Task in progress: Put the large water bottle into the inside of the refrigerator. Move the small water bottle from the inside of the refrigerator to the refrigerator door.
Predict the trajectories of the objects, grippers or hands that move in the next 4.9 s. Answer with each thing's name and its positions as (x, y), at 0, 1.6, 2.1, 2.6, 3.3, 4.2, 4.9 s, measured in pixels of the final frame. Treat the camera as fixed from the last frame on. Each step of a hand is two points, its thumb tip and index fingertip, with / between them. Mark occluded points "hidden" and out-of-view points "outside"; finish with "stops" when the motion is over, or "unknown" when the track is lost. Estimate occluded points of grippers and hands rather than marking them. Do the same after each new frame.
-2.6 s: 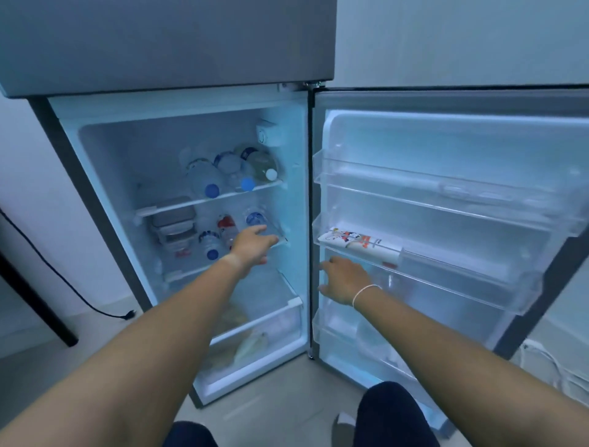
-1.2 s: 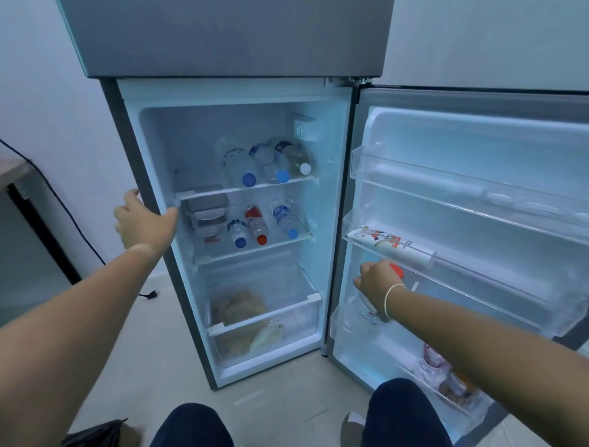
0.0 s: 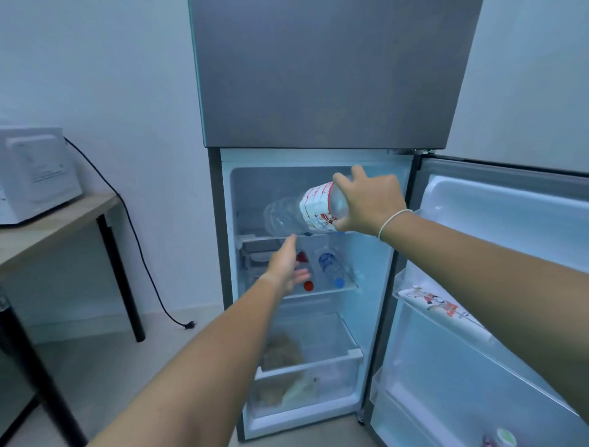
large clear water bottle with red cap: (308, 210) (268, 219) stops
left hand: (297, 235)/(297, 246) (259, 228)/(259, 217) unknown
right hand: (339, 222)/(342, 184) (263, 208)/(280, 225) unknown

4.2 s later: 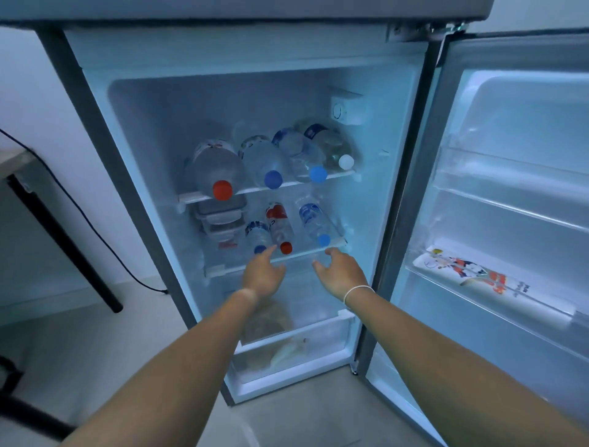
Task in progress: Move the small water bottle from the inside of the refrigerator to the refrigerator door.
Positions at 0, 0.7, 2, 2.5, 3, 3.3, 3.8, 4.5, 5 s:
small bottle with red cap and red label: (279, 224) (279, 224) (281, 226) (287, 229) (310, 268) (331, 291) (394, 336) (415, 338) (415, 332)
small water bottle with light blue cap: (313, 219) (313, 219) (316, 226) (323, 231) (357, 266) (380, 298) (443, 352) (454, 361) (445, 355)
left hand: (281, 262)/(273, 242) (284, 259)/(280, 243) (290, 259)/(287, 252) (287, 235)/(284, 235) (295, 233)/(291, 240) (312, 248)/(308, 260) (377, 290)/(375, 303) (422, 305)/(417, 305) (435, 297)/(424, 294)
right hand: (315, 258)/(326, 248) (313, 250)/(320, 239) (319, 252)/(320, 248) (327, 242)/(331, 237) (364, 249)/(363, 241) (383, 280)/(376, 270) (454, 351)/(442, 337) (471, 340)/(464, 327) (463, 334)/(448, 323)

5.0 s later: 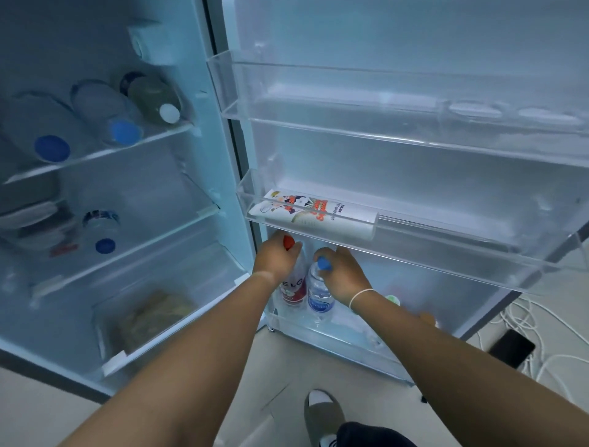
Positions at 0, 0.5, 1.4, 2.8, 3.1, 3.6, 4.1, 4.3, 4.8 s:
small water bottle with dark blue cap: (102, 229) (102, 229) (102, 229) (120, 233) (124, 231) (189, 262) (350, 304) (373, 305) (355, 302)
left hand: (298, 241)/(290, 240) (297, 245)/(293, 236) (101, 293)/(99, 272) outside outside (94, 297)/(109, 275) (235, 315)/(245, 292) (257, 319)/(264, 303) (243, 322)/(252, 307)
right hand: (326, 267)/(314, 261) (324, 265)/(319, 253) (172, 287)/(167, 266) (115, 256)/(116, 250) (109, 238)/(116, 234) (170, 242)/(165, 232) (353, 298)/(338, 288) (388, 304)/(370, 295) (361, 291)/(353, 282)

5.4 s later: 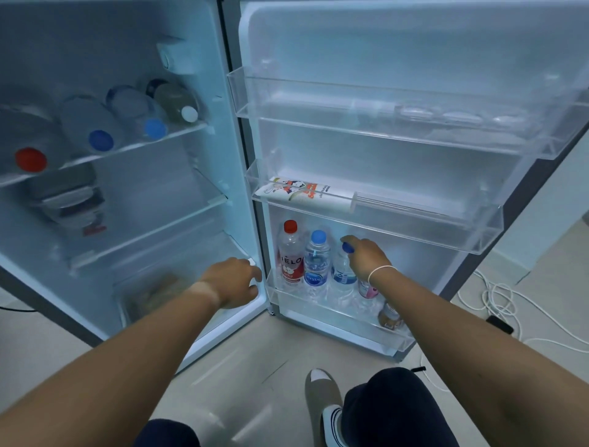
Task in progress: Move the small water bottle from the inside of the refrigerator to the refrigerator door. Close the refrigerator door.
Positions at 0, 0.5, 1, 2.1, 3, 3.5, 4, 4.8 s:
grey lower refrigerator door: (375, 192) (375, 192) (375, 192) (375, 192) (421, 207) (422, 215) (451, 327) (141, 318)
left hand: (257, 281)/(263, 274) (287, 270)/(293, 261) (312, 222)/(317, 210) (436, 164)/(426, 145) outside outside unknown
right hand: (358, 255)/(342, 239) (371, 262)/(353, 242) (372, 256)/(354, 241) (463, 266)/(448, 254) (582, 133)/(583, 100) outside outside outside

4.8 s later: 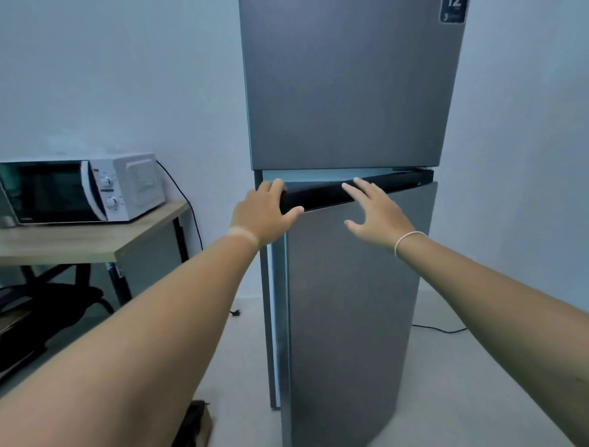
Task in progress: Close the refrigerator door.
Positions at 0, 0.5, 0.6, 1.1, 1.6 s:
grey lower refrigerator door: (352, 309) (337, 282) (337, 277) (337, 268) (338, 265)
left hand: (301, 205)/(281, 195) (268, 191)/(254, 174) (266, 188)/(252, 170) (262, 188)/(254, 180) (262, 196)/(258, 179)
right hand: (347, 219)/(346, 183) (310, 217)/(316, 185) (308, 215)/(314, 182) (305, 210)/(311, 178) (307, 211)/(311, 176)

